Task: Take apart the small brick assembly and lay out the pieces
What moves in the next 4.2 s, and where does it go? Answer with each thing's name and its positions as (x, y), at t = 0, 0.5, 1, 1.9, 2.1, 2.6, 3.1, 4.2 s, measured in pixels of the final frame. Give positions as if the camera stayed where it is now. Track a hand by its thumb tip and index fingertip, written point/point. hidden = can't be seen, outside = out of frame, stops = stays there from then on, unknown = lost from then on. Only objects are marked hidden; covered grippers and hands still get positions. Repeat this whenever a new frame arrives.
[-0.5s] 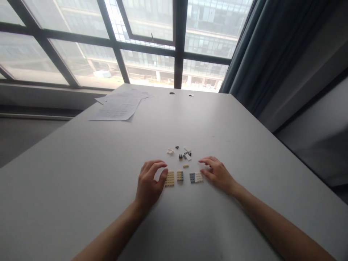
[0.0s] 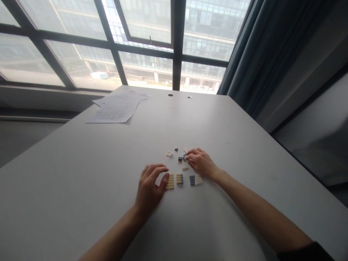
smooth white tile: (195, 159) (202, 157) (210, 156) (212, 154) (212, 154) (213, 156) hidden hidden
smooth white tile: (185, 151) (185, 151) (185, 151) hidden hidden (194, 159) (199, 200) (201, 195)
left hand: (166, 174)/(168, 172) (168, 176)/(170, 174) (181, 167)/(181, 161) (188, 151)/(189, 149) (191, 151)/(191, 148) (196, 165)/(190, 164) (198, 203)/(200, 201) (198, 207)/(202, 198)
right hand: (188, 161)/(185, 161) (189, 163)/(185, 161) (214, 154)/(211, 153) (217, 153)/(213, 152) (217, 153)/(213, 152) (218, 156)/(215, 155) (207, 201)/(205, 199) (206, 195)/(203, 194)

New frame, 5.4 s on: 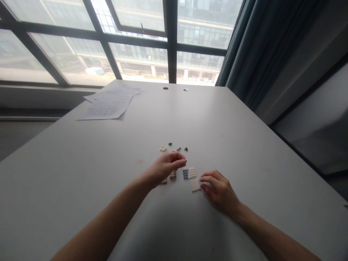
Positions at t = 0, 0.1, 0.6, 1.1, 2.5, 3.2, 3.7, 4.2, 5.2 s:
narrow tan plate: (184, 161) (180, 165) hidden hidden (176, 190) (176, 191) hidden hidden (177, 187)
small tan studded plate: hidden hidden hidden hidden (173, 155) (164, 168) (173, 189) stops
left hand: (187, 161)/(185, 164) (182, 162)/(180, 166) (172, 201)/(173, 205) (155, 184)/(157, 183) (173, 156)/(174, 152) (165, 170)/(167, 167) (173, 190)/(173, 190) (174, 189)/(174, 189) (180, 158)/(178, 154)
right hand: (203, 184)/(200, 182) (204, 185)/(200, 182) (199, 196)/(193, 194) (174, 198)/(169, 197) (178, 190)/(176, 189) (179, 190)/(176, 188) (177, 192)/(175, 192) (179, 189)/(176, 189) (184, 151)/(181, 149)

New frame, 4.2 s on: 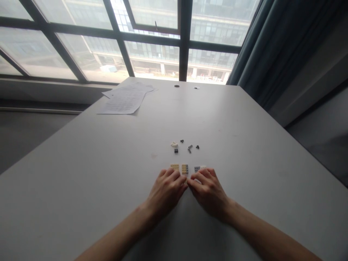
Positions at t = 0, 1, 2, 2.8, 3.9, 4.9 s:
narrow grey plate: (190, 151) hidden hidden (185, 153) (199, 180) (197, 190)
narrow grey plate: (190, 146) (192, 146) hidden (195, 153) (207, 175) (200, 190)
left hand: (186, 184)/(186, 184) (191, 155)/(189, 151) (187, 150)/(183, 151) (186, 155)/(182, 155) (200, 183)/(199, 178) (200, 196)/(199, 190)
right hand: (190, 185)/(187, 184) (195, 148)/(192, 147) (192, 150)/(191, 148) (194, 155)/(193, 152) (208, 179)/(205, 173) (212, 183)/(209, 177)

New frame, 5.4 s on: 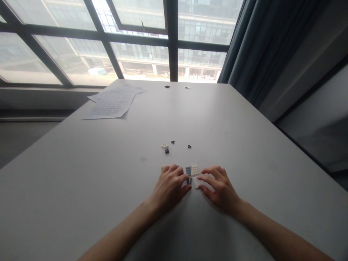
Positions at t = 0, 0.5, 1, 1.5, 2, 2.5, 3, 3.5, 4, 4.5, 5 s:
black square brick: (167, 151) (167, 151) (167, 151) (167, 151) (166, 152) (182, 170) (188, 202) stops
tiny black piece: (189, 146) (189, 146) (189, 146) (189, 146) (189, 146) (189, 146) (189, 146) (189, 146) (191, 155) (202, 165) (192, 150)
left hand: (190, 186)/(189, 182) (189, 188)/(188, 184) (190, 186)/(189, 184) (181, 174)/(180, 166) (166, 153)/(168, 152) (179, 171)/(182, 171) (187, 202)/(186, 206) (172, 185)/(174, 183) (170, 182)/(172, 182) (168, 157)/(168, 153) (177, 143)/(177, 147)
right hand: (201, 185)/(198, 179) (196, 189)/(190, 185) (198, 188)/(191, 182) (200, 183)/(196, 179) (201, 181)/(197, 179) (202, 181)/(197, 178) (202, 180)/(197, 177) (192, 150)/(188, 144) (192, 156)/(191, 155) (204, 166)/(201, 166) (195, 149)/(189, 150)

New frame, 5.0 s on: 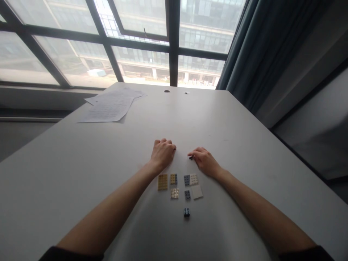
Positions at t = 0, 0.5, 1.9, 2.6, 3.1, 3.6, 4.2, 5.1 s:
tiny black piece: (191, 157) (191, 158) (183, 170) stops
tiny black piece: (175, 153) (179, 157) (181, 171) stops
small white piece: (163, 152) (163, 152) (163, 152) (163, 152) (162, 152) (171, 154) (186, 159) (192, 161)
left hand: (176, 150)/(176, 153) (179, 158)/(181, 158) (162, 163)/(163, 162) (181, 168)/(181, 173) (166, 154)/(164, 151) (172, 154)/(169, 153) (185, 161)/(184, 159) (191, 160)/(188, 162)
right hand: (195, 156)/(188, 157) (191, 159)/(190, 158) (186, 169)/(182, 164) (186, 171)/(184, 169) (186, 170)/(184, 167) (188, 165)/(185, 162) (190, 161)/(187, 161) (195, 164)/(194, 163)

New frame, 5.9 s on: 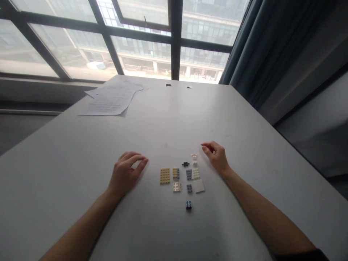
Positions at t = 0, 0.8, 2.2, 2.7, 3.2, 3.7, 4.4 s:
tiny black piece: (184, 164) (184, 164) (184, 164) (184, 164) (184, 164) (184, 164) (191, 163)
small white piece: (195, 157) (195, 157) (207, 152) (234, 151) stops
small white piece: (195, 164) (195, 164) (195, 164) (195, 164) (217, 161) (238, 158) (238, 158)
left hand: (147, 160)/(146, 161) (145, 159)/(144, 160) (163, 182)/(164, 166) stops
right hand: (203, 148)/(200, 147) (205, 155)/(202, 152) (213, 158)/(206, 156) (217, 159)/(209, 155) (219, 159)/(215, 161) (239, 157)/(235, 156) (199, 167)/(193, 165)

